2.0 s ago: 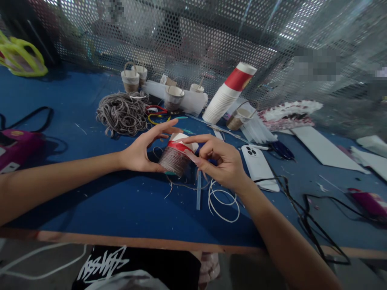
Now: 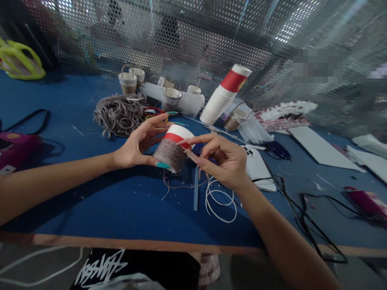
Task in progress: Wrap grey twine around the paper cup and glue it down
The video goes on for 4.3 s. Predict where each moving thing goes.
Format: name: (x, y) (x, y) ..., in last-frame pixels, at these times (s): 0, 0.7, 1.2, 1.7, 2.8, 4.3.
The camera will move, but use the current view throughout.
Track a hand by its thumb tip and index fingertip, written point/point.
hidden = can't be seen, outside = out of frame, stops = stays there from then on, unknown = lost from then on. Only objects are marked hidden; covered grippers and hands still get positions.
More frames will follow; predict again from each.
red and white paper cup wrapped in twine: (174, 148) (173, 147) (172, 145) (171, 141) (172, 145) (167, 137)
grey twine strand: (184, 184) (185, 179) (183, 171) (184, 167) hidden (170, 167)
left hand: (159, 169)/(168, 116) (157, 165)/(167, 116) (156, 160)/(165, 115) (156, 152)/(165, 114) (158, 160)/(168, 119) (148, 148)/(165, 120)

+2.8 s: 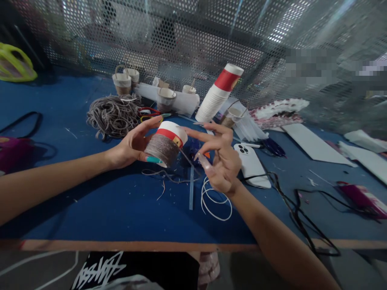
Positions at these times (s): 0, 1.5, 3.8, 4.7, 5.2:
red and white paper cup wrapped in twine: (166, 144) (161, 136) (159, 134) hidden hidden
grey twine strand: hidden (165, 167) (155, 163) hidden hidden
left hand: (152, 160)/(162, 118) (142, 148)/(159, 119) (137, 141)/(154, 129) unknown

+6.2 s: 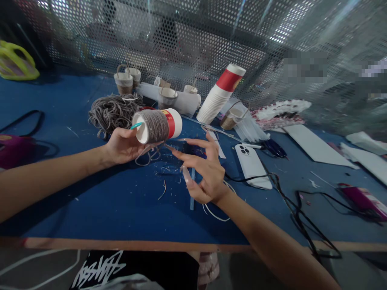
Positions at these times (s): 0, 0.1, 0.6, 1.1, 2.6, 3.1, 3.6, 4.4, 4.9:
red and white paper cup wrapped in twine: (157, 126) (158, 127) (159, 126) (160, 125) (150, 113) (159, 129) (169, 145) (172, 144) (172, 145)
grey twine strand: (148, 156) (149, 156) (152, 155) (156, 153) (164, 159) (173, 170) (174, 179) stops
left hand: (140, 133)/(156, 128) (139, 133)/(156, 128) (140, 133)/(156, 128) (144, 134)/(159, 129) (138, 116)/(157, 116) (150, 147)/(152, 113) (160, 164)/(160, 123) (159, 162)/(151, 136) (160, 166)/(155, 144)
right hand: (186, 173)/(181, 172) (187, 174)/(184, 172) (182, 164)/(192, 154) (171, 164)/(181, 159) (178, 178)/(190, 181) (190, 167)/(190, 150) (169, 168)/(187, 132) (173, 167)/(185, 145) (171, 165)/(189, 144)

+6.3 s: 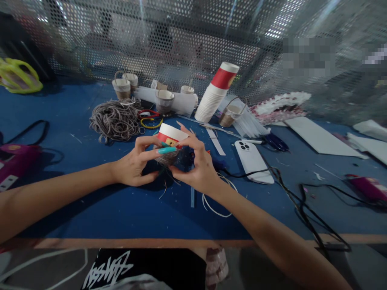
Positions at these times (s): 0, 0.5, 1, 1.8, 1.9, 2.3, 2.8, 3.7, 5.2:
red and white paper cup wrapped in twine: (170, 144) (170, 143) (170, 142) (170, 143) (170, 143) (168, 148) (166, 145) (136, 110) (168, 145)
blue hot glue gun: (190, 157) (190, 157) (190, 157) (190, 157) (190, 157) (190, 157) (190, 157) (190, 157) (211, 156)
grey twine strand: (172, 177) (171, 177) (170, 176) (170, 177) (170, 177) (172, 178) (174, 178) hidden (165, 163)
left hand: (156, 167)/(162, 151) (158, 167)/(147, 137) (156, 166)/(142, 133) (154, 165)/(149, 140) (154, 165)/(146, 138) (162, 160)/(164, 129) (163, 158)/(160, 122) (147, 125)/(122, 104) (165, 155)/(169, 119)
right hand: (172, 165)/(177, 146) (172, 165)/(185, 140) (172, 164)/(178, 140) (172, 165)/(176, 142) (172, 164)/(177, 141) (171, 164)/(188, 123) (172, 163)/(180, 125) (261, 116)/(228, 130) (191, 161)/(198, 170)

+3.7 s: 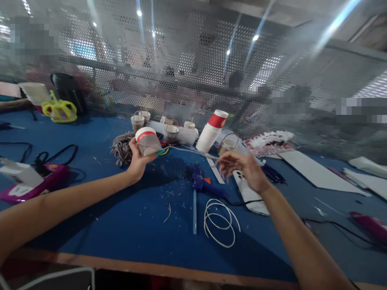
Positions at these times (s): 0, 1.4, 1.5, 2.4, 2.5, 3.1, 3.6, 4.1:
red and white paper cup wrapped in twine: (148, 141) (172, 171) (172, 172) (172, 172) (172, 172) (172, 170) (171, 168) (171, 167)
blue hot glue gun: (203, 182) (207, 183) (205, 184) (205, 183) (204, 183) (206, 182) (207, 181) (210, 180)
left hand: (156, 154)/(138, 136) (169, 180)/(175, 151) (169, 181)/(176, 153) (170, 180)/(175, 153) (170, 179)/(175, 153) (170, 178)/(172, 153) (170, 182)/(169, 155) (171, 183)/(167, 154)
right hand: (241, 155)/(221, 162) (192, 187)/(198, 195) (190, 190)/(197, 197) (191, 187)/(201, 203) (191, 186)/(202, 203) (192, 186)/(205, 204) (192, 185)/(207, 206) (195, 183)/(208, 204)

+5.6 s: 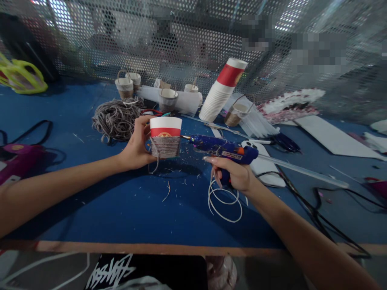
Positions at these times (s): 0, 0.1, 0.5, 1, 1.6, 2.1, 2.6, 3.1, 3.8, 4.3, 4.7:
red and white paper cup wrapped in twine: (165, 137) (165, 137) (164, 133) (161, 131) (164, 134) (163, 146) (161, 146) (159, 143) (156, 139) stops
blue hot glue gun: (224, 150) (222, 150) (200, 160) (190, 160) stops
grey twine strand: (157, 161) (157, 161) (171, 155) (171, 152) (175, 145) (185, 151) (185, 155) (184, 152) (183, 151) (182, 151) (181, 154)
left hand: (169, 158)/(158, 122) (169, 158)/(159, 120) (168, 149)/(158, 106) (166, 145)/(153, 104) (169, 149)/(157, 106) (160, 164)/(163, 112) (156, 163)/(164, 112) (152, 156)/(160, 109) (148, 145)/(158, 110) (145, 141)/(158, 109) (138, 145)/(156, 111)
right hand: (204, 155)/(217, 175) (204, 153)/(215, 169) (195, 173)/(201, 141) (176, 148)/(196, 144) (191, 143)/(191, 147) (179, 161)/(192, 137) (177, 169)/(172, 145) (179, 165)/(171, 146) (181, 164)/(172, 146) stops

